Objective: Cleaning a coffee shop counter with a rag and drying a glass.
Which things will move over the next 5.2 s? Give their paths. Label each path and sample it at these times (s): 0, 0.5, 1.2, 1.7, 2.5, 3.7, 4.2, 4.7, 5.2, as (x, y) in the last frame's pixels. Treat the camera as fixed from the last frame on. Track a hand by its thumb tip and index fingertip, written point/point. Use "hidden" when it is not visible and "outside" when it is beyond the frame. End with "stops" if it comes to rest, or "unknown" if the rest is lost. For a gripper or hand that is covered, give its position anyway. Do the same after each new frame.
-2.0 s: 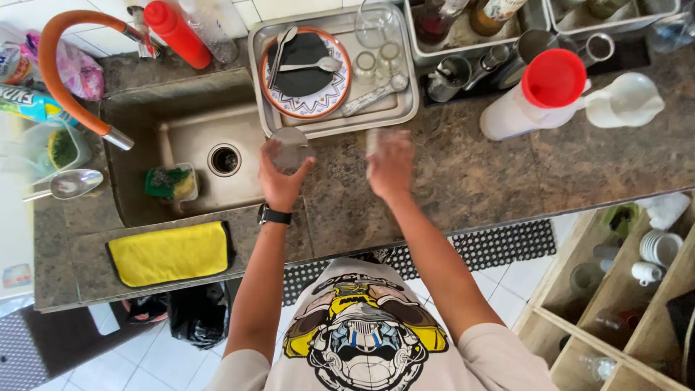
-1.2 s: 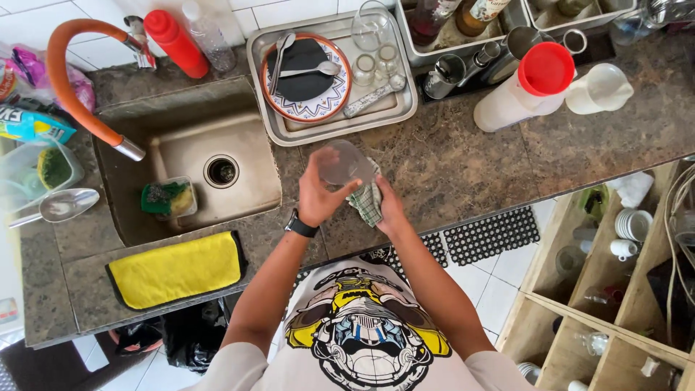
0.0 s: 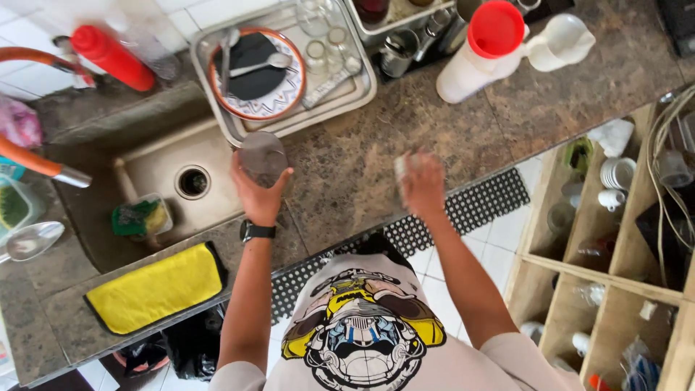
folded checked rag: (406, 174) (393, 161) (491, 142) (485, 90) (441, 100) (382, 167) (406, 117) (454, 92) (436, 138)
white plastic pitcher with red funnel: (483, 53) (483, 53) (470, 63) (370, 138) (334, 129) stops
left hand: (292, 172)/(239, 155) (388, 174)/(371, 156) (469, 103)/(448, 64) (344, 162)/(347, 143) (367, 167)/(331, 160) (364, 182)/(338, 169) (354, 181)/(339, 168) stops
right hand: (402, 178)/(404, 156) (388, 172)/(394, 145) (478, 144)/(494, 124) (473, 93)/(489, 76) (429, 108)/(439, 84) (383, 179)/(370, 157) (399, 134)/(396, 109) (441, 102)/(451, 90) (431, 152)/(429, 129)

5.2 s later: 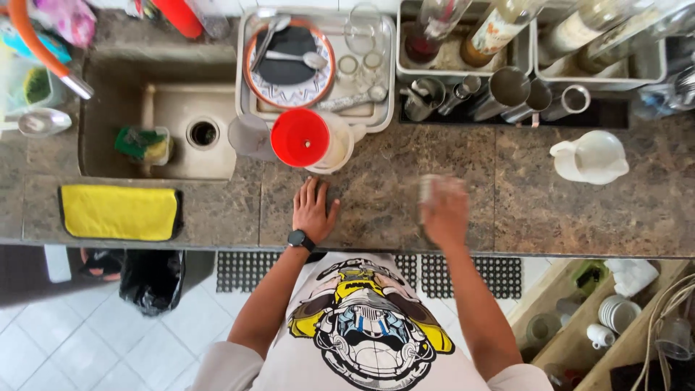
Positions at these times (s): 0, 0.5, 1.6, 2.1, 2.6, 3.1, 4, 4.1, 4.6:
folded checked rag: (433, 193) (380, 213) (445, 202) (371, 215) (375, 188) (415, 169) (381, 213) (420, 197) (380, 213)
left hand: (338, 202)/(327, 183) (329, 207)/(321, 184) (312, 213)/(309, 190) (310, 211)/(300, 186) stops
right hand: (423, 203)/(430, 181) (376, 225)/(380, 200) (425, 207)/(443, 187) (369, 226)/(373, 200) (368, 201)/(374, 171) (398, 179)/(419, 157) (377, 222)/(381, 198) (406, 206)/(420, 185) (377, 224)/(384, 197)

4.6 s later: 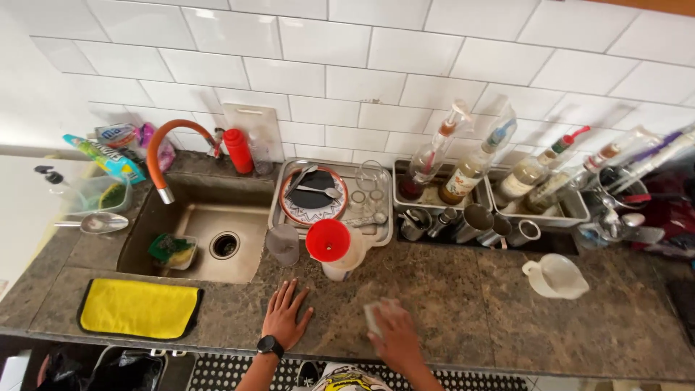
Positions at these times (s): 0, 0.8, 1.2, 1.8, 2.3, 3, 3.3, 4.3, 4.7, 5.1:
folded checked rag: (376, 318) (436, 290) (373, 311) (365, 325) (441, 287) (441, 288) (390, 312) (465, 282) (379, 312) (442, 281)
right hand: (373, 329)/(379, 303) (422, 297)/(437, 279) (375, 320)/(378, 300) (365, 333)/(368, 304) (435, 289)/(447, 276) (435, 292)/(445, 274) (388, 323)/(390, 295) (452, 285)/(471, 270) (380, 322)/(378, 302) (439, 276)/(436, 285)

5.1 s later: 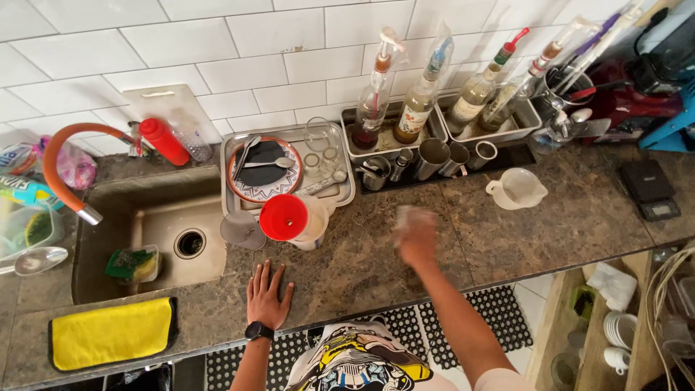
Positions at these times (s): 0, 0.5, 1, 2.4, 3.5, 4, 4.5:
folded checked rag: (407, 220) (430, 234) (365, 258) (377, 269) (358, 258) (387, 233) (413, 242)
left hand: (292, 284)/(281, 264) (293, 283)/(283, 264) (291, 285)/(280, 264) (320, 276)/(305, 259) stops
right hand: (403, 216)/(403, 226) (417, 240)/(432, 221) (366, 270)/(361, 246) (371, 279)/(374, 256) (354, 266)/(353, 241) (380, 246)/(385, 221) (405, 247)/(415, 228)

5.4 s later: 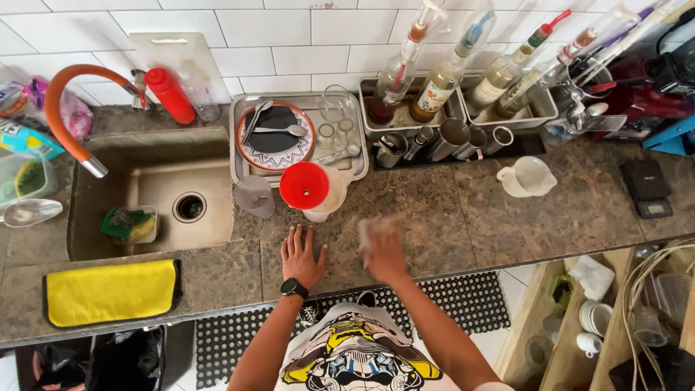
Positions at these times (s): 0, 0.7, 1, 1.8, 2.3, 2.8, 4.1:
folded checked rag: (370, 232) (359, 244) (413, 236) (442, 230) (414, 256) (425, 210) (451, 209)
right hand: (362, 238)/(369, 219) (350, 253)/(358, 229) (408, 246)/(415, 227) (436, 235)/(446, 215) (412, 267)/(410, 242) (416, 212)/(418, 192) (436, 207)/(453, 196)

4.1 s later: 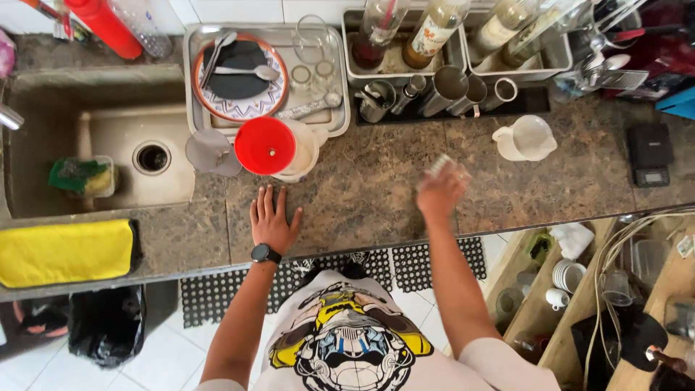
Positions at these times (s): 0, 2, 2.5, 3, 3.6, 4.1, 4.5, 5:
folded checked rag: (441, 173) (385, 173) (340, 160) (334, 165) (317, 213) (303, 201) (338, 167) (338, 156)
white plastic pitcher with red funnel: (282, 149) (256, 220) (213, 223) (220, 218) (219, 205) (225, 200) (222, 198) (217, 197)
left hand: (301, 208)/(284, 188) (243, 230)/(263, 213) (254, 240)/(235, 221) (246, 235)/(244, 222) (259, 226)/(232, 209) (265, 224)/(240, 205) (265, 219)/(239, 204) (264, 216)/(232, 200)
right hand: (424, 171)/(444, 159) (371, 185)/(386, 163) (324, 170)/(338, 146) (327, 176)/(333, 153) (319, 223)/(316, 202) (300, 210)/(300, 184) (325, 178)/(335, 156) (335, 169)/(340, 149)

